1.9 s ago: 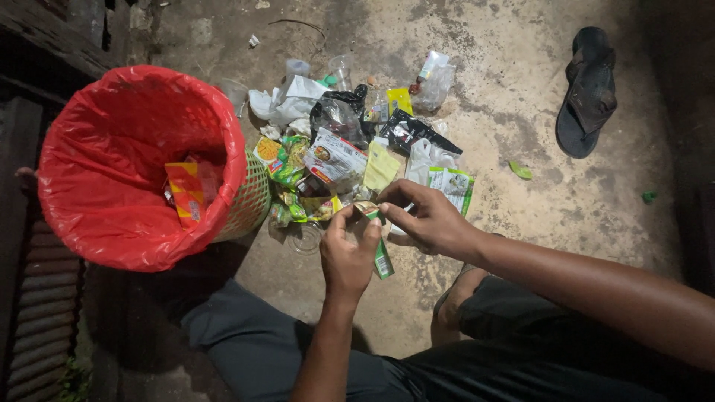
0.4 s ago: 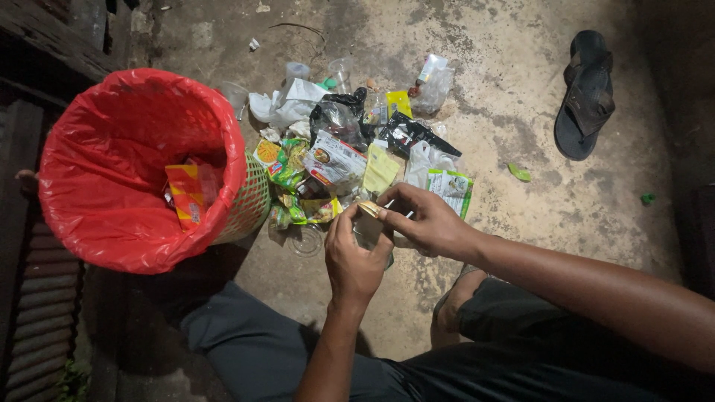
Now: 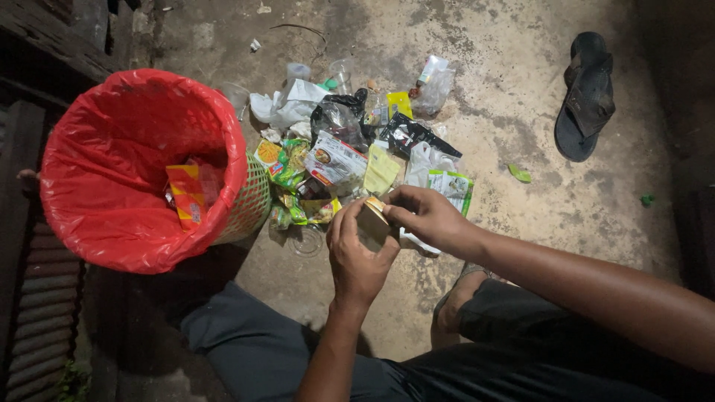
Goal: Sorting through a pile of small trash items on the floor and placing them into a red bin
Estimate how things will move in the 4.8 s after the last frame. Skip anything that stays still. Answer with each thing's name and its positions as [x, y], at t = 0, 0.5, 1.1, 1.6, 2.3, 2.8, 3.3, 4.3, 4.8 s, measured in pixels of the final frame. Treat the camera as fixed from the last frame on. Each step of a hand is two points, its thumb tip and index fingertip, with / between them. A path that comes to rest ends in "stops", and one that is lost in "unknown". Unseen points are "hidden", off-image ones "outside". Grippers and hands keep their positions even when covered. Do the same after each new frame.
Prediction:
small green cardboard box: [373, 221] [379, 219] [379, 219] [371, 212] [375, 238] [380, 243] [382, 246] [397, 213] [404, 193]
left hand: [393, 235]/[363, 199] [393, 238]/[369, 195] [391, 240]/[372, 195] [383, 230]/[361, 196] [368, 224]/[364, 204] [371, 222]/[370, 204] [376, 224]/[375, 208] [342, 215]/[356, 223] [396, 225]/[378, 200]
right hand: [388, 212]/[382, 212] [389, 207]/[380, 210] [388, 209]/[380, 210] [387, 208]/[377, 205] [385, 225]/[378, 201] [385, 226]/[382, 204] [384, 226]/[383, 205] [409, 188]/[408, 169] [424, 164]/[427, 155]

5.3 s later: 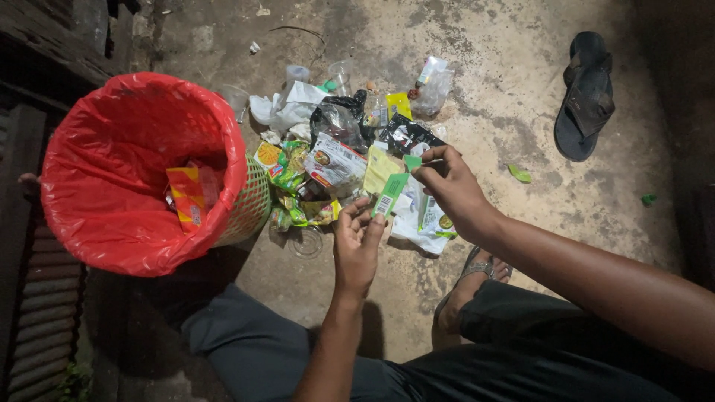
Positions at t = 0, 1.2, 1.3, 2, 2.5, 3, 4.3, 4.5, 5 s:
small green cardboard box: [392, 191] [378, 195] [377, 196] [372, 199] [369, 200] [367, 200] [352, 206] stops
left hand: [380, 218]/[367, 200] [356, 214]/[346, 199] [354, 213]/[344, 198] [346, 214]/[334, 195] [341, 213]/[331, 195] [337, 211]/[328, 194] [373, 226]/[317, 195] stops
right hand: [417, 169]/[422, 160] [410, 181]/[410, 171] [409, 182]/[409, 172] [405, 194]/[402, 177] [402, 198]/[398, 180] [401, 202]/[395, 182] [386, 216]/[384, 190] [384, 219]/[383, 193] [386, 223]/[380, 194]

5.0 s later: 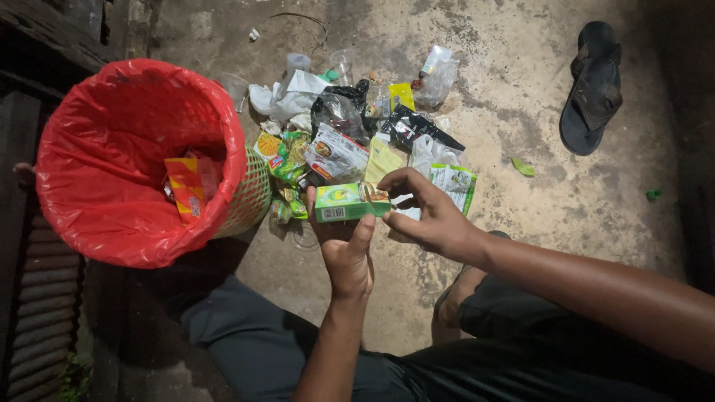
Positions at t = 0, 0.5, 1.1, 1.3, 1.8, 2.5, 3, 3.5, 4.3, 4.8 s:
small green cardboard box: [351, 201] [350, 201] [350, 200] [348, 201] [349, 203] [349, 203] [350, 204] [351, 205] [344, 215] [333, 241]
left hand: [372, 221]/[314, 190] [371, 221]/[314, 188] [372, 224]/[319, 182] [371, 229]/[318, 182] [371, 231]/[314, 181] [373, 230]/[318, 183] [374, 224]/[320, 186] [377, 224]/[316, 186] [344, 244]/[334, 180] [299, 275]/[360, 187]
right hand: [388, 218]/[382, 188] [388, 219]/[382, 190] [386, 223]/[381, 189] [385, 226]/[381, 185] [385, 229]/[381, 185] [386, 229]/[382, 188] [385, 226]/[381, 194] [384, 226]/[381, 194] [410, 180]/[398, 161] [415, 174]/[403, 159]

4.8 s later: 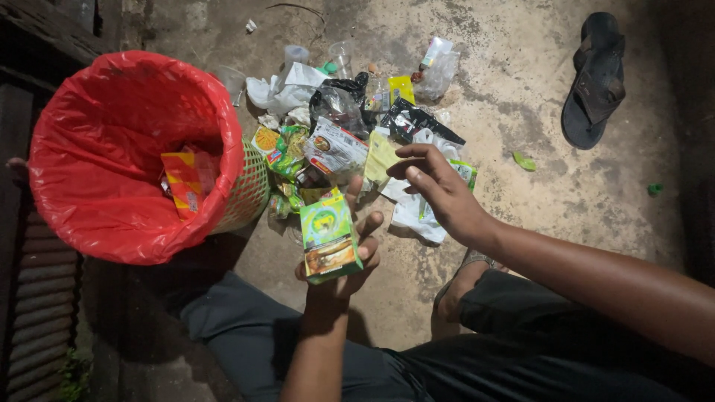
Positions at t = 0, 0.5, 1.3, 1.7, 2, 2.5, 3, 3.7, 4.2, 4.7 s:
small green cardboard box: [330, 239] [362, 221] [348, 202] [347, 203] [347, 203] [343, 202] [344, 200] [344, 200] [348, 194] [359, 186]
left hand: [295, 273]/[357, 184] [360, 260]/[355, 177] [367, 224]/[323, 179] [368, 220]/[322, 181] [368, 220]/[323, 180] [366, 218]/[319, 181] [365, 217]/[318, 181] [366, 215]/[319, 180] [371, 206]/[326, 170] [381, 197]/[337, 165]
right hand: [412, 170]/[400, 155] [415, 165]/[409, 157] [400, 180]/[407, 192] [396, 188]/[395, 184] [394, 186]/[395, 194] [395, 188]/[396, 192] [395, 184]/[402, 207] [396, 194]/[395, 197] [405, 186]/[417, 200] [430, 187]/[430, 204]

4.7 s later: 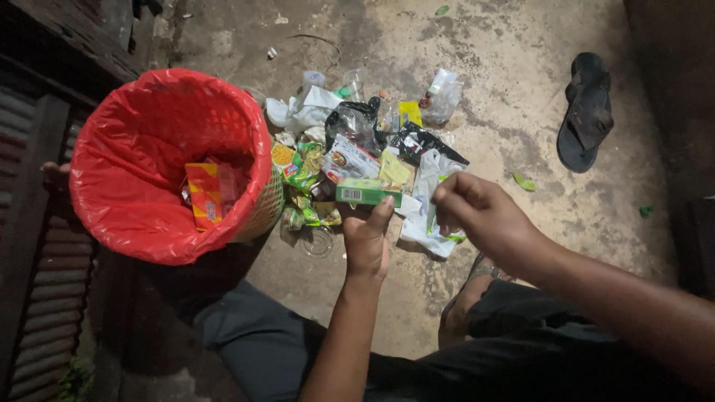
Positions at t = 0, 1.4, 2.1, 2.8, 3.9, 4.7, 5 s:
small green cardboard box: [369, 193] [372, 198] [370, 199] [373, 203] [379, 205] stops
left hand: [389, 203]/[348, 173] [394, 213]/[349, 179] [389, 213]/[346, 180] [396, 217]/[341, 183] [400, 220]/[346, 186] stops
right hand: [437, 192]/[437, 209] [426, 228]/[417, 223] [420, 219]/[422, 198] [412, 217]/[414, 187] [409, 225]/[411, 184] [412, 217]/[417, 180] [415, 214]/[419, 176]

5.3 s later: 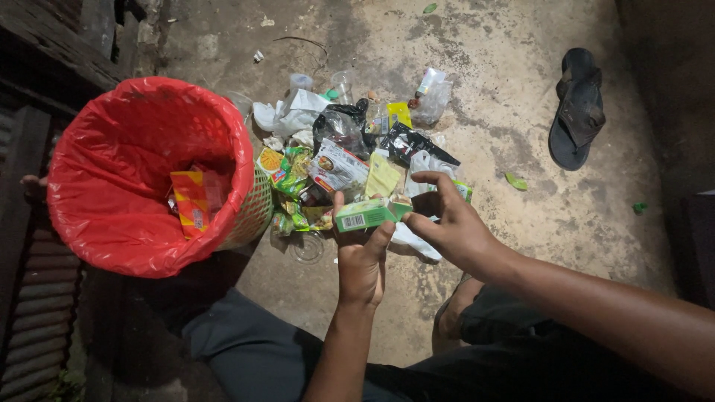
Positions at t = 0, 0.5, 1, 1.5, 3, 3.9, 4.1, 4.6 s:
left hand: [389, 228]/[340, 195] [384, 226]/[344, 194] [383, 222]/[355, 194] [387, 222]/[348, 191] [388, 226]/[340, 193] [388, 227]/[339, 196] [387, 227]/[340, 194] [381, 227]/[333, 193]

